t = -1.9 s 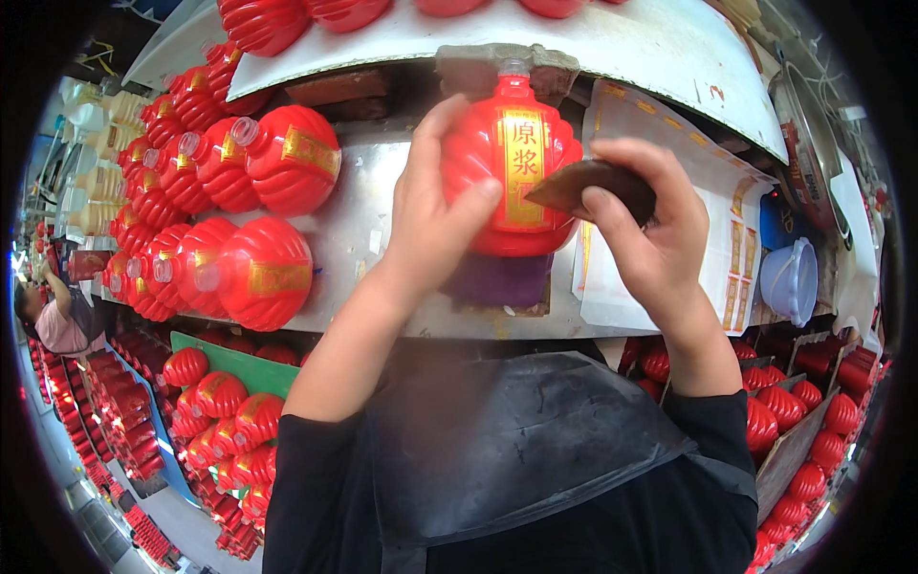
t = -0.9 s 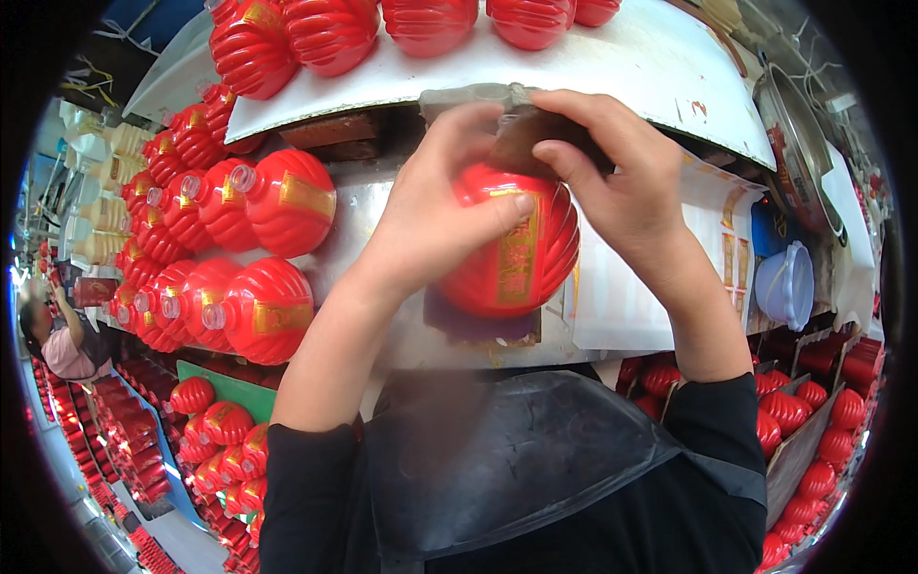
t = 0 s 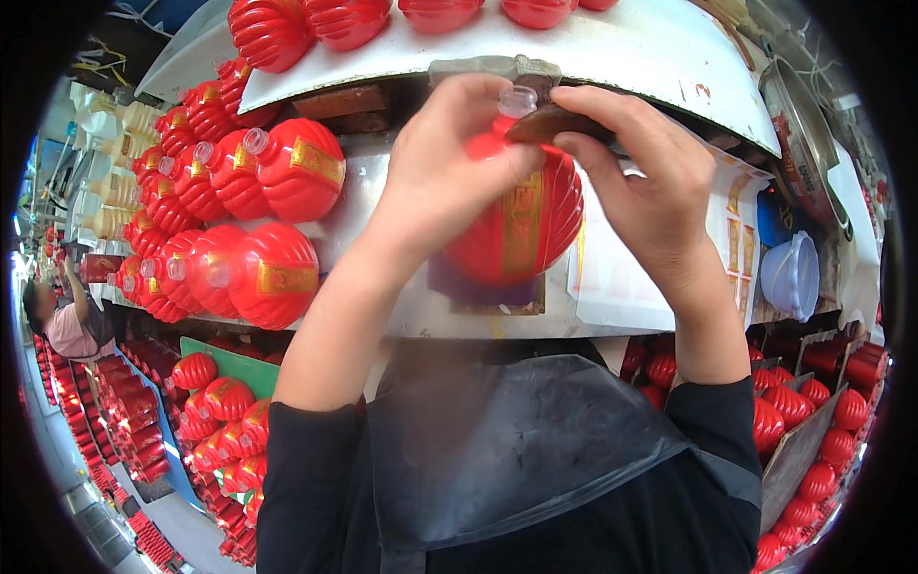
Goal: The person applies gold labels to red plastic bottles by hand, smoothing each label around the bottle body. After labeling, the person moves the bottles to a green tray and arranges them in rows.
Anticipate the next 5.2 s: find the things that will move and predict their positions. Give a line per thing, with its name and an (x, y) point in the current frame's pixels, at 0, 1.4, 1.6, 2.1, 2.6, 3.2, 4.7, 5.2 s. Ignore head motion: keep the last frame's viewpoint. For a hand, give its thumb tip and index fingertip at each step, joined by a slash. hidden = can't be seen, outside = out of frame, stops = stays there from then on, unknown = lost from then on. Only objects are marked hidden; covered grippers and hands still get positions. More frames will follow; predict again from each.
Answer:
red ribbed plastic bottle: (512, 201) (507, 198) (512, 213) (647, 19) outside (628, 6) stops
red ribbed plastic bottle: hidden hidden hidden hidden hidden (758, 554) (812, 137) (798, 151)
flat brown scraper: (559, 119) (585, 148) (581, 178) (667, 269) (741, 402) (751, 573) (827, 179) (836, 185)
left hand: (533, 154)/(500, 95) (491, 134)/(477, 94) (507, 162)/(498, 132) outside outside outside (478, 237)/(491, 232) (447, 225)/(455, 211)
right hand: (576, 137)/(567, 99) (583, 147)/(589, 105) (592, 170)/(596, 133) (678, 268)/(674, 236) (757, 371)/(751, 361) unknown

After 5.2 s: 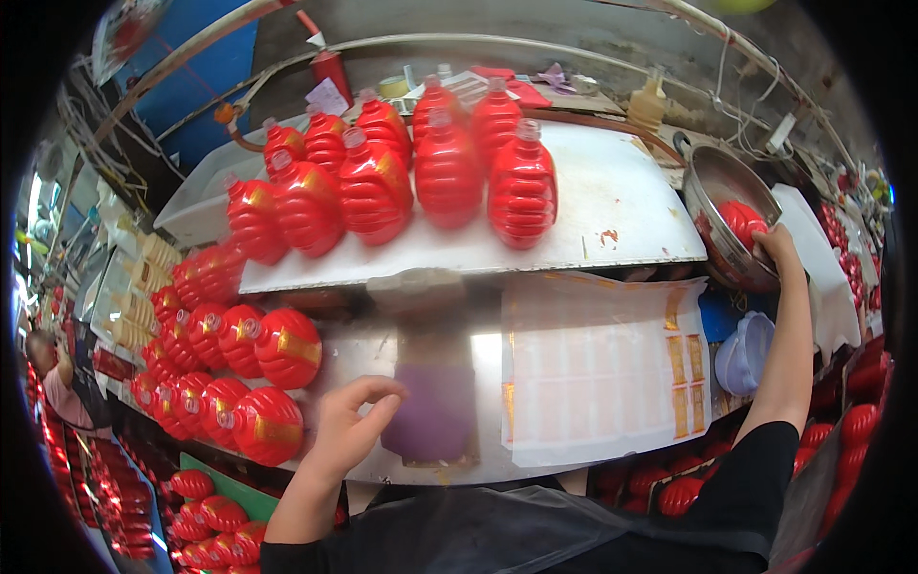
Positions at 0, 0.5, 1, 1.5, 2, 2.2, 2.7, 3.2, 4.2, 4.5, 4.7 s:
red ribbed plastic bottle: (742, 225) (766, 193) (480, 385) (424, 359) (423, 359) (426, 357) (433, 359) stops
flat brown scraper: (781, 239) (790, 242) (547, 376) hidden hidden hidden (549, 418) (530, 411) (495, 398) (491, 430) (488, 429)
gold label with red characters: hidden hidden hidden (682, 411) (669, 408) (654, 420) (453, 360) (389, 356) (385, 362) (393, 368) (397, 369)
left hand: (391, 400)/(397, 390) (441, 428)/(449, 404) (493, 420)/(475, 355) (401, 349)/(397, 301) (402, 364)/(378, 306) (410, 372)/(384, 310) (429, 374)/(396, 313) (432, 344)/(414, 310) (428, 382)/(410, 317) (422, 373)/(400, 315) (435, 375)/(401, 314)
right hand: (756, 226)/(764, 241) (800, 191)/(802, 203) (476, 325)/(496, 325) (504, 397)/(516, 371) (656, 456)/(664, 425) (648, 451)/(651, 436) (517, 354)/(509, 354) (462, 424)/(440, 398) (456, 346)/(452, 295) (451, 377)/(469, 313) (445, 373)/(460, 305)

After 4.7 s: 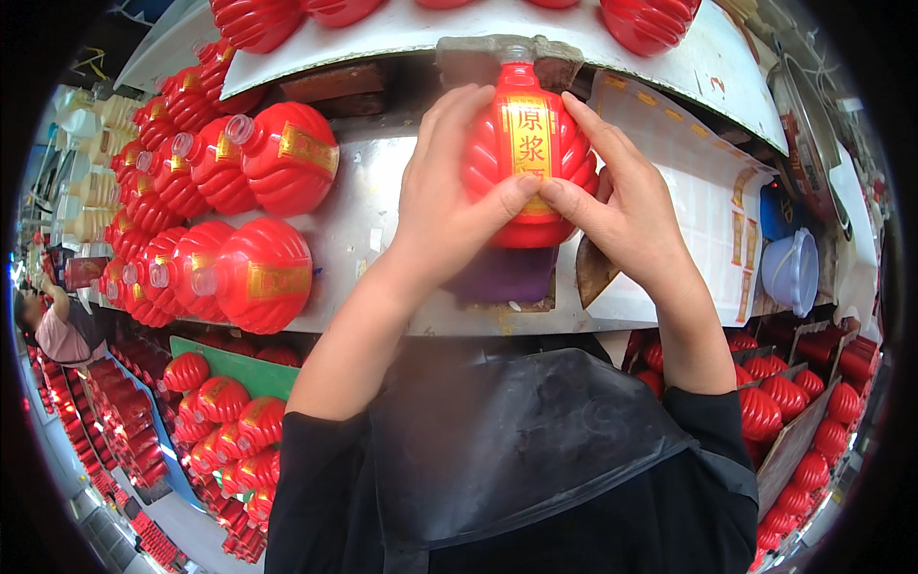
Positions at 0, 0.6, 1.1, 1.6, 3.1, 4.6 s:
red ribbed plastic bottle: (526, 162) (525, 161) (524, 159) (523, 162) (523, 157) (536, 191)
flat brown scraper: (595, 267) (594, 270) (599, 266) (600, 231) (545, 82) (585, 107)
gold label with red characters: (531, 154) (532, 155) (533, 150) (533, 142) (532, 154) (567, 202)
left hand: (535, 182)/(482, 93) (521, 176)/(480, 95) (526, 183)/(480, 96) (534, 197)/(479, 100) (521, 156)/(476, 75) (542, 132)/(523, 76)
right hand: (545, 181)/(567, 94) (545, 183)/(570, 97) (553, 176)/(572, 95) (556, 157)/(541, 101) (554, 74)/(543, 37) (589, 112)/(588, 69)

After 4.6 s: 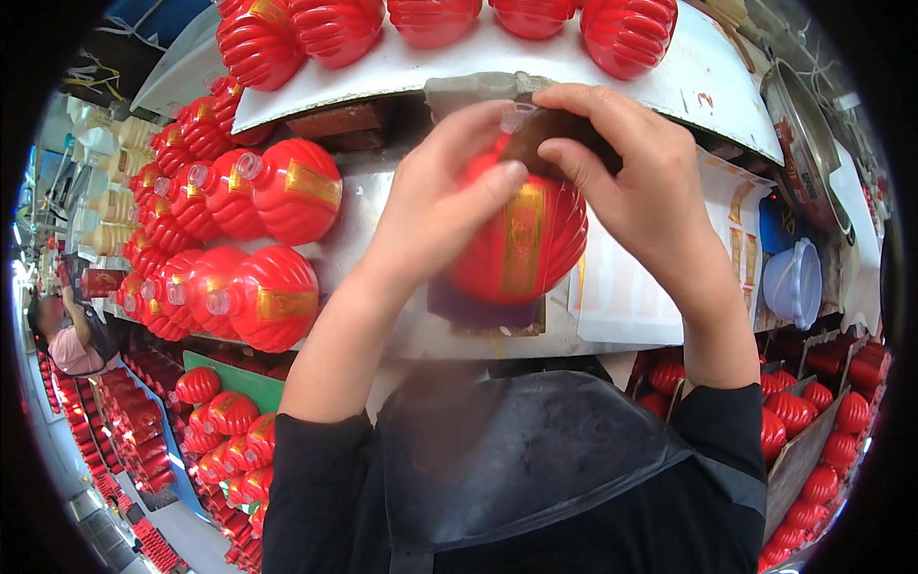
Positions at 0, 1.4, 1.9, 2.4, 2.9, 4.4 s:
red ribbed plastic bottle: (516, 222) (515, 218) (497, 222) (642, 162) (662, 34) (701, 52)
flat brown scraper: (556, 141) (591, 190) (561, 205) (678, 256) (744, 471) (871, 379)
gold label with red characters: (525, 237) (523, 241) (514, 244) (661, 189) (693, 37) hidden
left hand: (518, 167)/(504, 112) (519, 176)/(488, 117) (495, 141)/(491, 120) (662, 105)/(657, 79) outside (564, 183)/(577, 163)
right hand: (563, 145)/(556, 103) (603, 182)/(609, 158) (558, 206)/(563, 169) (696, 254)/(689, 224) (778, 409)/(758, 412) unknown

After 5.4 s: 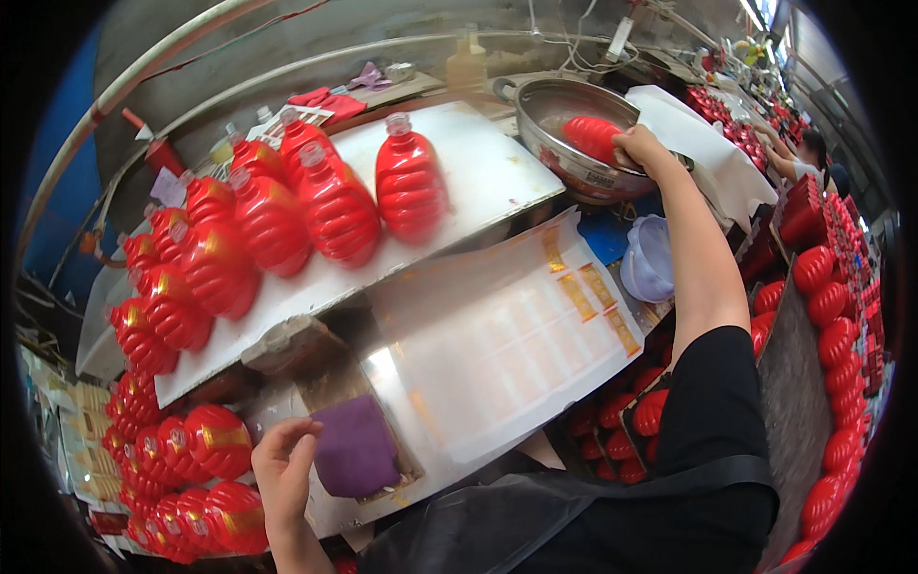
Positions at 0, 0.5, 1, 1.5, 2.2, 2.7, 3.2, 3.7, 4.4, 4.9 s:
red ribbed plastic bottle: (594, 139) (586, 104) (327, 420) (325, 409) stops
flat brown scraper: (724, 179) (674, 147) (420, 415) (586, 399) (512, 420) (397, 439) (385, 431) (376, 425) (396, 449) (398, 449)
gold label with red characters: (578, 296) (578, 296) (578, 296) (572, 317) (563, 390) (292, 379) (314, 417) stops
left hand: (310, 438)/(309, 422) (358, 451)/(343, 416) (330, 426)/(286, 378) (299, 408)/(268, 369) (309, 409)/(278, 369) (308, 408)/(275, 365) (316, 394)/(286, 364) (346, 430)/(284, 383) (325, 421)/(312, 384) (335, 422)/(320, 385)
right hand: (610, 143)/(615, 150) (640, 74)/(646, 82) (345, 366)/(356, 352) (589, 354)/(583, 333) (567, 411)/(560, 406) (359, 389)/(335, 383) (383, 474)/(351, 464) (333, 399)/(302, 366) (348, 418)/(314, 362) (345, 424)/(318, 368)

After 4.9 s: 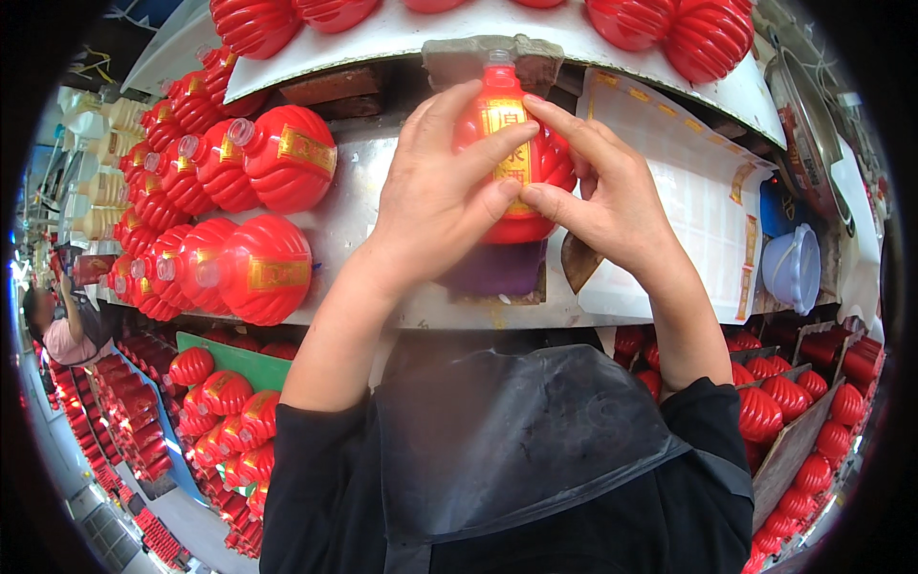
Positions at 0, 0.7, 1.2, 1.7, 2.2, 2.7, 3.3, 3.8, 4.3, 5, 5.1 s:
red ribbed plastic bottle: (512, 161) (503, 159) (502, 160) (502, 160) (505, 157) (507, 163) (514, 182) (512, 183) (516, 185) (509, 164) (507, 162)
flat brown scraper: (579, 260) (598, 247) (591, 245) (531, 150) (515, 254) (601, 205) (585, 246) (590, 251) (575, 154) (512, 253) (509, 260)
gold label with red characters: (506, 155) (521, 180) (527, 172) (515, 150) (495, 148) (524, 147) (537, 207) (524, 203) (500, 221) (492, 172) (495, 155)
left hand: (510, 185)/(529, 128) (455, 149)/(455, 91) (504, 183)/(459, 104) (509, 190)/(461, 98) (471, 160)/(457, 101) (493, 117)/(480, 79) (512, 141)/(489, 94) (504, 147)/(483, 91) (531, 208)/(487, 88) (476, 88)/(483, 78) (466, 85)/(477, 80)
right hand: (528, 193)/(532, 109) (558, 150)/(542, 97) (552, 153)/(537, 103) (535, 148)/(505, 106) (546, 261)/(541, 259) (598, 124)/(580, 110) (538, 147)/(538, 116) (537, 168)/(539, 112) (582, 147)/(581, 98) (531, 284)/(509, 282) (541, 247)/(520, 241)

